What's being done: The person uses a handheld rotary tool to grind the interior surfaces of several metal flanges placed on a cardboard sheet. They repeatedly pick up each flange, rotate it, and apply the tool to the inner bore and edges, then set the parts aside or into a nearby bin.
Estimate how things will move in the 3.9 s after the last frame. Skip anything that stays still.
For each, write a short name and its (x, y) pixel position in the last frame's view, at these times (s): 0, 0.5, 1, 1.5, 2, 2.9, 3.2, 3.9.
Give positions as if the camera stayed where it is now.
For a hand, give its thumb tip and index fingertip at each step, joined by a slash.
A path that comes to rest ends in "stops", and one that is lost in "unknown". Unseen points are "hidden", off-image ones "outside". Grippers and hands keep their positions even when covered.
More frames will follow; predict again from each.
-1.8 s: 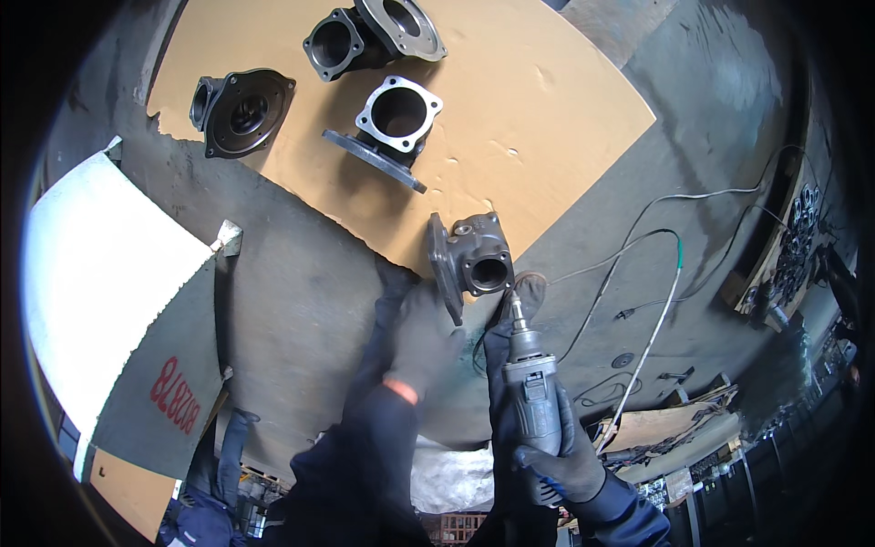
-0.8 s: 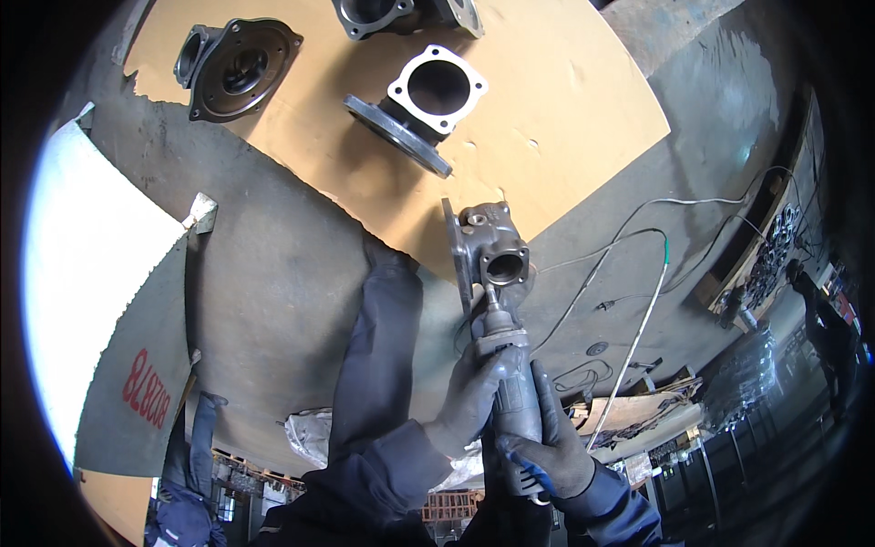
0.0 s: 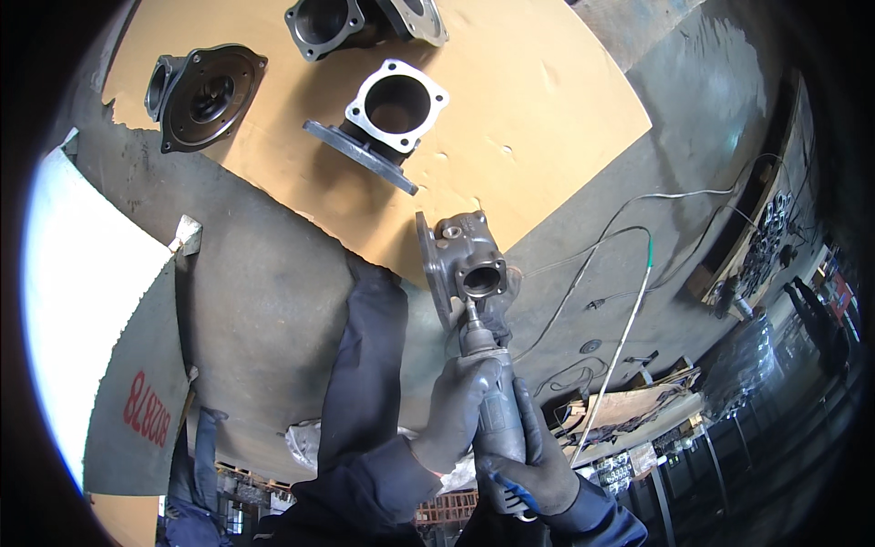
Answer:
gray handheld rotary grinder: (495, 408) (525, 403) (532, 393) (533, 392) (521, 394) (507, 407) (524, 407) (496, 391)
left hand: (492, 366)/(492, 359) (524, 357)/(521, 342) (532, 351)/(522, 328) (533, 349)/(518, 323) (520, 348)/(507, 325) (500, 370)/(499, 342) (421, 296)/(407, 282) (439, 280)/(438, 285)
right hand: (485, 461)/(521, 378) (518, 448)/(539, 374) (524, 454)/(556, 365) (525, 450)/(556, 363) (516, 457)/(542, 364) (495, 452)/(523, 359) (518, 445)/(548, 364) (493, 426)/(508, 362)

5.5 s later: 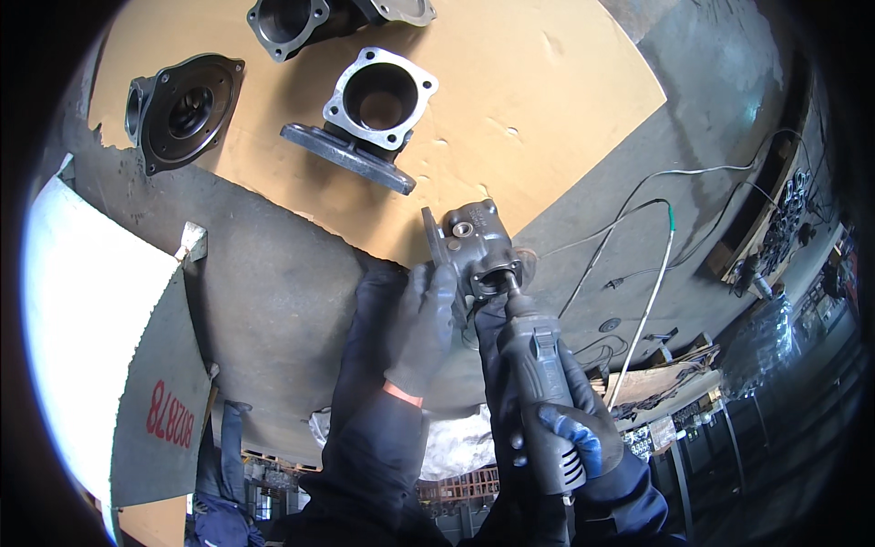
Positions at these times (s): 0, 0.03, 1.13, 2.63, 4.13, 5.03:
gray handheld rotary grinder: (540, 382) (537, 384) (531, 389) (583, 413) (565, 370) (571, 361)
cast metal flanged elbow: (470, 249) (470, 249) (474, 251) (497, 274) (476, 262) (479, 261)
left hand: (442, 268)/(452, 278) (442, 269)/(452, 278) (454, 276)/(456, 271) (466, 286)/(473, 275) (483, 314)/(459, 268) (484, 311)/(467, 268)
right hand: (543, 409)/(558, 337) (544, 406)/(566, 335) (540, 422)/(538, 351) (591, 444)/(582, 391) (564, 405)/(570, 336) (568, 387)/(576, 324)

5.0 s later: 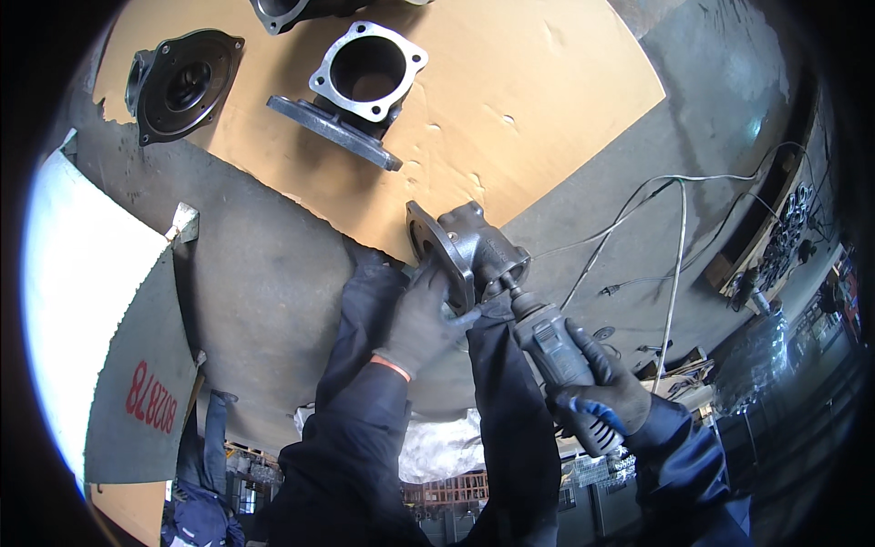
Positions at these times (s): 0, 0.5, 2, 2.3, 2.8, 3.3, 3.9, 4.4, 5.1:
gray handheld rotary grinder: (561, 364) (546, 372) (565, 362) (545, 375) (561, 391) (566, 396) (580, 393) (593, 392) (587, 395)
cast metal flanged elbow: (468, 253) (466, 254) (464, 253) (462, 252) (457, 251) (456, 246) (602, 59) (609, 23) (607, 37)
left hand: (472, 307)/(456, 260) (472, 309)/(454, 259) (471, 316)/(452, 255) (470, 313)/(452, 254) (466, 313)/(450, 257) (465, 297)/(456, 251) (608, 120)/(599, 94) (652, 75)/(623, 34) (331, 87)/(359, 112)
right hand: (556, 391)/(568, 325) (546, 412)/(552, 336) (565, 405)/(570, 335) (548, 425)/(553, 341) (563, 432)/(570, 358) (567, 441)/(575, 370) (573, 443)/(590, 374) (580, 438)/(594, 383) (572, 445)/(596, 385)

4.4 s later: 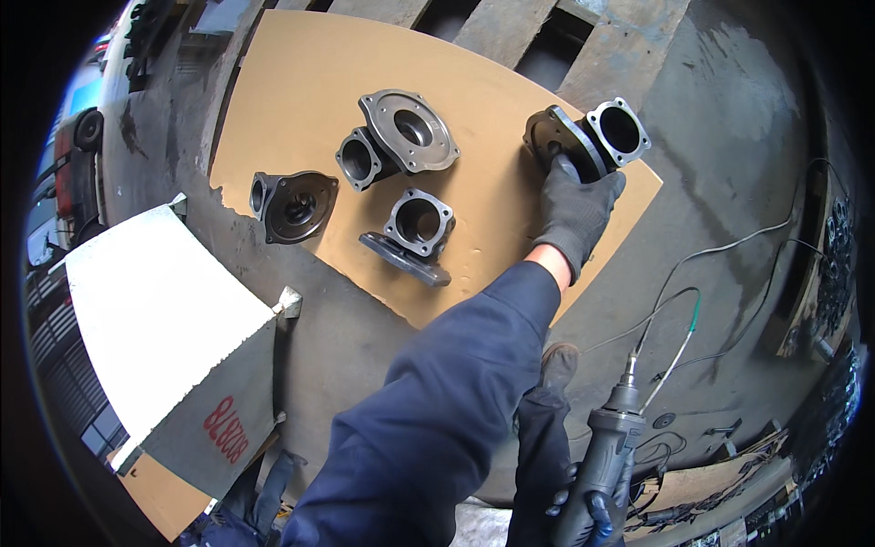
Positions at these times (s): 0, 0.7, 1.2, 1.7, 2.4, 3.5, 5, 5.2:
gray handheld rotary grinder: (606, 458) (599, 460) (559, 482) (559, 457) (559, 442) (520, 469) (541, 451) (538, 452)
cast metal flanged elbow: (585, 141) (586, 164) stops
cast metal flanged elbow: (413, 237) (416, 236) (491, 339) stops
left hand: (620, 178)/(597, 147) (400, 225)/(424, 240) (492, 359)/(484, 352) (470, 348)/(475, 346) (467, 347)/(474, 359) (467, 344)/(479, 349) (464, 344)/(473, 338) (463, 345)/(472, 339)
right hand: (585, 495)/(613, 452) (577, 500)/(613, 453) (544, 522)/(577, 458) (548, 489)/(576, 430) (551, 472)/(575, 415) (513, 502)/(540, 439) (539, 474)/(562, 425) (537, 475)/(545, 435)

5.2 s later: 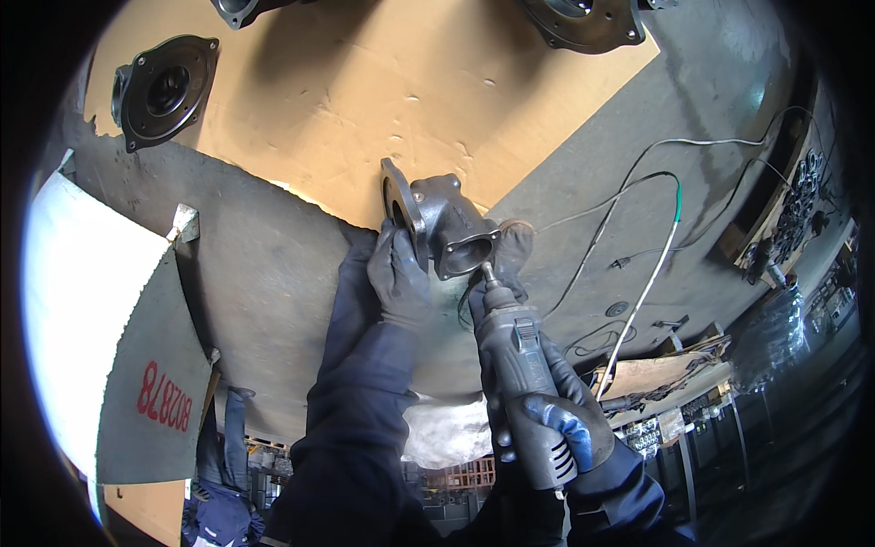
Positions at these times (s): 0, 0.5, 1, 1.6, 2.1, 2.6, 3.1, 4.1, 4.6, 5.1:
gray handheld rotary grinder: (524, 372) (561, 406) (565, 409) (498, 392) (480, 376) (450, 391) (437, 381) (436, 397) (471, 397) (468, 392)
cast metal flanged elbow: (437, 222) (438, 227) (427, 225) (411, 229) (418, 226) (424, 226) (423, 223) (424, 226) (419, 225) (417, 226)
left hand: (398, 231)/(409, 222) (396, 157)/(427, 185) (414, 260)/(408, 230) (368, 215)/(374, 208) (352, 212)/(380, 206) (358, 218)/(390, 218) (364, 216)/(393, 216) (360, 216)/(390, 215) (355, 216)/(386, 214) (353, 219)/(384, 219)
right hand: (534, 408)/(524, 345) (569, 448)/(564, 379) (570, 448)/(564, 380) (503, 442)/(520, 351) (475, 421)/(500, 337) (442, 446)/(474, 352) (430, 436)/(462, 344) (431, 431)/(464, 356) (463, 436)/(495, 364) (461, 426)/(491, 351)

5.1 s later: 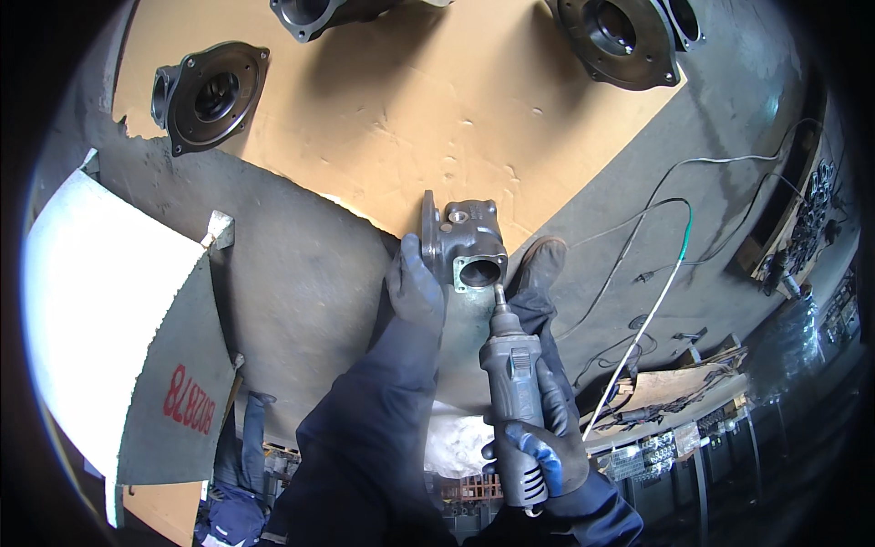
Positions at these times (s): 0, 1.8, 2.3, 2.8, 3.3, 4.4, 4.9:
gray handheld rotary grinder: (515, 397) (537, 350) (554, 397) (569, 400) (578, 395) (584, 410) (551, 403)
cast metal flanged elbow: (462, 242) (471, 221) (473, 217) (506, 198) (555, 83) stops
cast metal flanged elbow: (349, 11) (349, 11) (349, 11) (349, 11) (349, 11) (441, 227) (465, 238)
left hand: (403, 234)/(430, 234) (414, 283)/(392, 263) (484, 191)/(492, 217) (508, 257)/(504, 201) (573, 123)/(543, 95) (451, 248)/(429, 213) (418, 227)/(443, 232)
right hand: (512, 428)/(535, 359) (535, 392)/(552, 312) (555, 445)/(568, 370) (567, 431)/(584, 381) (571, 423)/(585, 370) (583, 452)/(595, 387) (554, 453)/(564, 365)

